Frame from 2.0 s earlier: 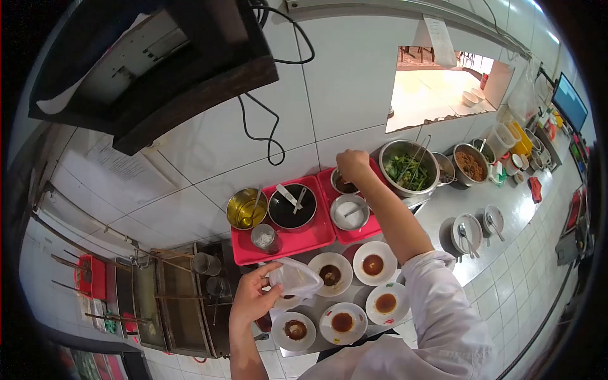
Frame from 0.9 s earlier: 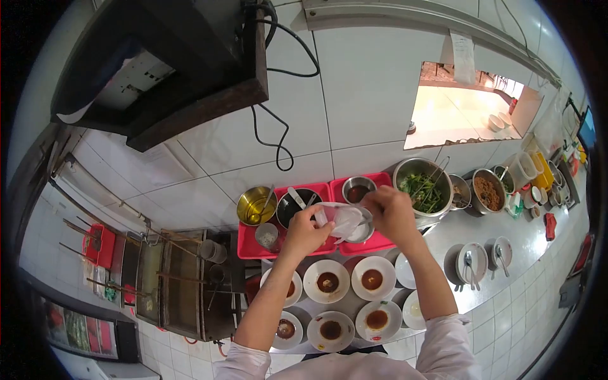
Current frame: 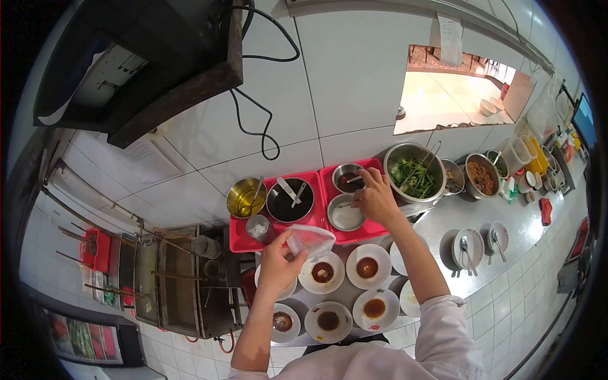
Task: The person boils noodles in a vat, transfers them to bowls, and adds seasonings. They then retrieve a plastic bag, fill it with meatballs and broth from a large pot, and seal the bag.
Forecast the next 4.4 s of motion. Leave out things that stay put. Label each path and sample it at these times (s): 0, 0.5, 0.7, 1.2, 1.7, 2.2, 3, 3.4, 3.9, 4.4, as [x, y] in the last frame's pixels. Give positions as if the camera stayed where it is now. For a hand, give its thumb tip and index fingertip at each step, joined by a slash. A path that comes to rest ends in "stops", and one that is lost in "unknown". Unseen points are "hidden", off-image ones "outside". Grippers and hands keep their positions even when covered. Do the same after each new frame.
clear plastic bag: [310, 241] [321, 237] [323, 234] [326, 233] [313, 240] [317, 255] [269, 281] [245, 283] [260, 280] [264, 269]
small metal seasoning spoon: [348, 205] [348, 213] [362, 200] [357, 204] [350, 207] [351, 208] [346, 216] stops
metal seasoning shaker: [258, 228] [258, 228] [258, 228] [258, 228] [258, 228] [258, 228] [258, 228] [255, 230] [288, 222] [274, 251]
left hand: [306, 251]/[294, 230] [315, 242]/[302, 221] [318, 238]/[305, 218] [321, 242]/[309, 216] [306, 254]/[297, 223] [307, 268]/[295, 236] [270, 293]/[255, 271] [245, 293]/[226, 272] [258, 289]/[240, 267] [264, 281]/[247, 250]
right hand: [356, 205]/[357, 199] [357, 211]/[357, 207] [363, 203]/[363, 199] [367, 196]/[367, 192] [357, 206]/[358, 199] [359, 209]/[362, 200] [284, 249]/[290, 232] [253, 243]/[266, 216] [275, 237]/[281, 211] [280, 239]/[261, 242]

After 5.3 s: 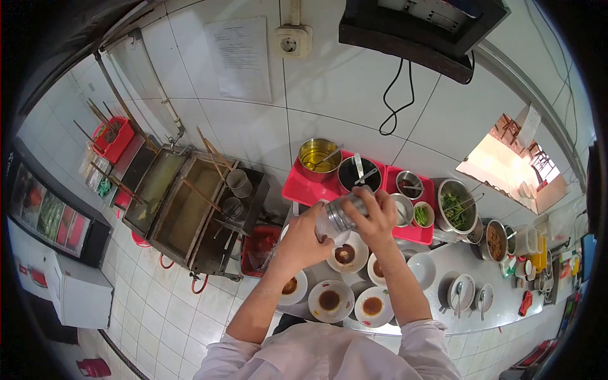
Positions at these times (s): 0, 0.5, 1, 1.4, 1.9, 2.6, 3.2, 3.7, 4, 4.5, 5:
clear plastic bag: [328, 224] [286, 220] [339, 280] [416, 368] [440, 379] [493, 344] [521, 316] [509, 318] [502, 326] [490, 327] [509, 307]
metal seasoning shaker: [346, 212] [322, 185] [319, 186] [319, 186] hidden hidden hidden hidden hidden hidden hidden
left hand: [325, 234]/[321, 198] [278, 234]/[276, 203] [331, 285]/[339, 255] [410, 363]/[420, 363] [441, 378]/[448, 369] unknown
right hand: [357, 205]/[354, 197] [314, 193]/[334, 174] [356, 272]/[365, 262] [425, 375]/[428, 373] outside unknown

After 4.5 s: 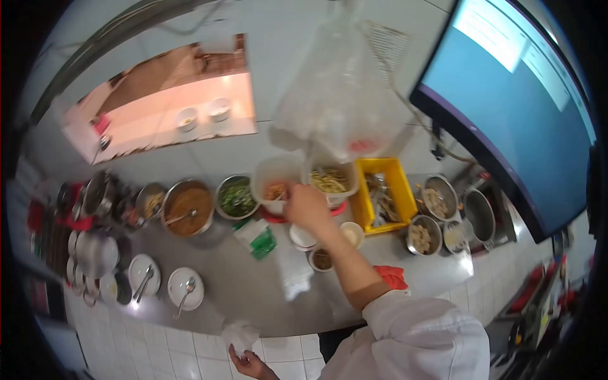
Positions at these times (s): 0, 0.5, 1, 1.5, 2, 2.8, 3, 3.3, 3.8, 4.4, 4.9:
clear plastic bag: [241, 336] [253, 311] [292, 315] [324, 300] [383, 302] [400, 290] [399, 286] [401, 280] [397, 277] [400, 275] [394, 275]
metal tablespoon: hidden hidden hidden hidden [423, 242] [434, 239] [467, 237] [475, 232] [432, 242] [425, 249] [422, 249]
left hand: [246, 349]/[231, 342] [258, 326]/[241, 316] [298, 330]/[279, 322] [327, 316]/[313, 304] [384, 317]/[374, 304] [400, 302]/[392, 288] [400, 299]/[391, 284] [400, 292]/[392, 277] [397, 289]/[388, 275] [399, 285]/[392, 271] [392, 288]/[385, 273]
right hand: [289, 202]/[292, 196] [390, 208]/[390, 207] [414, 194]/[415, 193] [455, 233]/[454, 231] [435, 243]/[432, 240] [446, 239]/[443, 236] [477, 239]/[474, 235] [485, 236]/[483, 232] [443, 245]/[440, 239] [437, 246]/[434, 244] [432, 245]/[428, 242]

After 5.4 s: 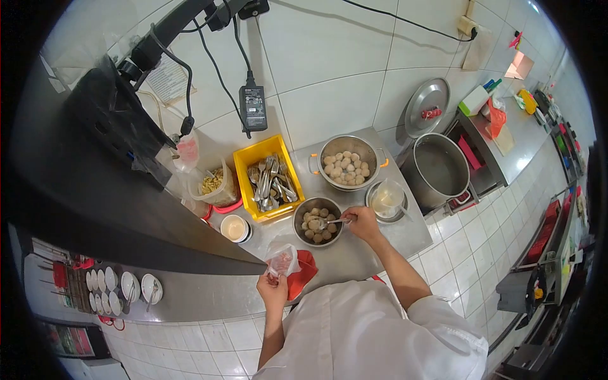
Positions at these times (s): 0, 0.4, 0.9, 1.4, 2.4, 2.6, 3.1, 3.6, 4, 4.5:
clear plastic bag: [282, 261] [282, 258] [283, 257] [286, 256] [276, 257] [271, 256] [281, 243] [267, 244] [263, 246] [270, 240]
metal tablespoon: [333, 221] [335, 222] [336, 214] [326, 230] [337, 232] [364, 214] [402, 177] [351, 164] [350, 163] [369, 160]
meatball: hidden hidden hidden hidden [318, 237] [342, 217] hidden hidden hidden hidden
left hand: [280, 273]/[271, 258] [281, 272]/[271, 257] [282, 269]/[273, 254] [283, 267]/[272, 251] [274, 268]/[264, 253] [272, 270]/[261, 254] [278, 256]/[268, 238] [266, 258]/[254, 243] [262, 261]/[252, 246] [270, 255]/[259, 239]
right hand: [351, 215]/[343, 213] [356, 216]/[347, 213] [347, 213]/[344, 211] [338, 228]/[332, 224] [353, 225]/[348, 222] [384, 210]/[378, 207] [417, 185]/[414, 181] [358, 160]/[358, 158] [356, 156]/[353, 156] [382, 152]/[379, 151]

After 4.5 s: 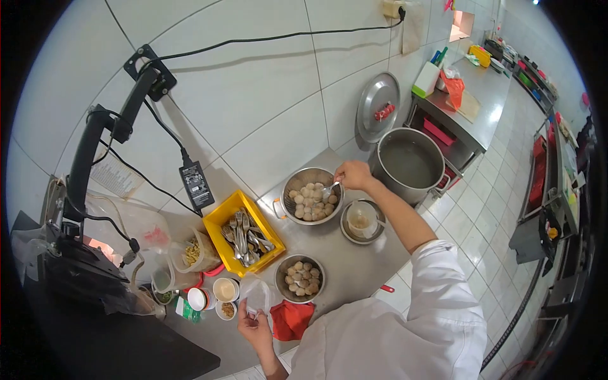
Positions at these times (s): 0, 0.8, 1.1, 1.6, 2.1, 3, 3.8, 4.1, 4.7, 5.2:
clear plastic bag: [257, 296] [252, 298] [250, 305] [251, 297] [257, 292] [247, 296] [248, 301] [255, 301] [290, 315] [305, 318]
metal tablespoon: [330, 189] [321, 198] [319, 197] [342, 184] [325, 191] [318, 202] [331, 194] [361, 195] [315, 202] [315, 207]
meatball: hidden hidden hidden hidden hidden hidden [331, 200] [358, 204] hidden hidden
left hand: [261, 310]/[247, 298] [255, 313]/[241, 301] [253, 320]/[238, 309] [256, 314]/[241, 301] [259, 310]/[244, 299] [251, 313]/[236, 300] [251, 316]/[235, 304] [258, 317]/[243, 305] [290, 329]/[270, 316] [305, 332]/[292, 319]
right hand: [340, 177]/[338, 177] [323, 187]/[323, 185] [321, 186]/[320, 187] [350, 174]/[347, 175] [338, 181]/[333, 179] [326, 188]/[324, 189] [337, 185]/[335, 184] [368, 185]/[367, 184] [329, 202]/[326, 199] [360, 229]/[360, 231]

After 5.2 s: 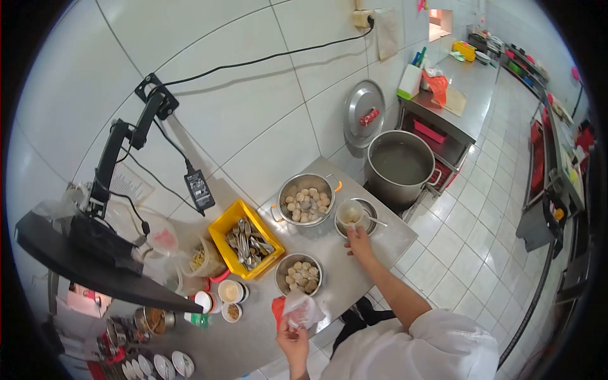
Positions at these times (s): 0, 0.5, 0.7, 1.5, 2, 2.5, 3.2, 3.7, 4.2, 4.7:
clear plastic bag: [301, 310] [329, 280] [338, 273] [384, 262] [381, 266] [371, 253] [374, 268] [379, 243] [395, 157] [369, 214]
clear plastic measuring jug: [351, 216] [361, 200] [388, 174] [397, 172] [402, 160] [404, 171] [396, 173] [409, 153] [409, 138] [409, 155]
left hand: [302, 323]/[289, 310] [326, 293]/[315, 277] [331, 294]/[320, 279] [395, 272]/[377, 272] [389, 274]/[373, 271] [383, 264]/[370, 257] [383, 279]/[369, 273] [384, 254]/[370, 249] [398, 167]/[386, 156] [378, 224]/[360, 219]
right hand: [351, 225]/[352, 227] [378, 198]/[373, 209] [402, 167]/[399, 175] [399, 169]/[401, 170] [409, 153]/[410, 154] [406, 171]/[407, 169] [406, 164]/[406, 167] [419, 146]/[421, 151] [418, 130]/[421, 135] [413, 146]/[415, 149]

